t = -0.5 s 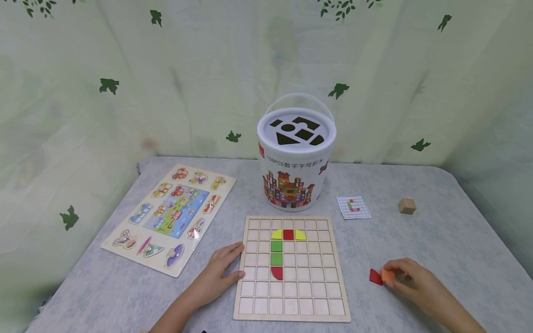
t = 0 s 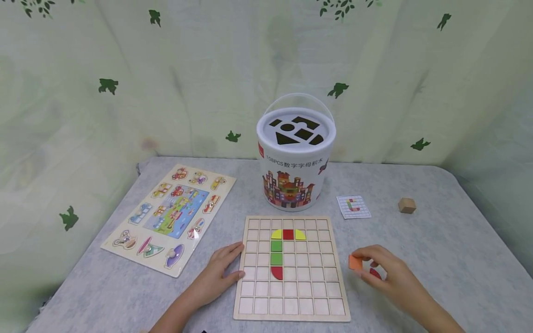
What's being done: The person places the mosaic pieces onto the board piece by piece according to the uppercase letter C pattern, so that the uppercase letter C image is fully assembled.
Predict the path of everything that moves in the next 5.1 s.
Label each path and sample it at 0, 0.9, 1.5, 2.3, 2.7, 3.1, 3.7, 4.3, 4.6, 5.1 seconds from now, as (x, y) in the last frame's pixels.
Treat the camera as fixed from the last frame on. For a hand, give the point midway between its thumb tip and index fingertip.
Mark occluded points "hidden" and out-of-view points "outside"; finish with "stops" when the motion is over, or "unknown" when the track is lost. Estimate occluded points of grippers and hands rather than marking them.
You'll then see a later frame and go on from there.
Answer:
orange square mosaic tile: (356, 264) (296, 272) (290, 273) stops
red quarter-circle mosaic tile: (376, 274) (376, 274) (376, 274) (376, 274) (376, 274) (376, 274) (367, 278) (363, 278) (348, 275) (313, 275)
right hand: (346, 265) (285, 273) (282, 273) (311, 258) (346, 261) (357, 272) (357, 280) (347, 278) (334, 276) (299, 276)

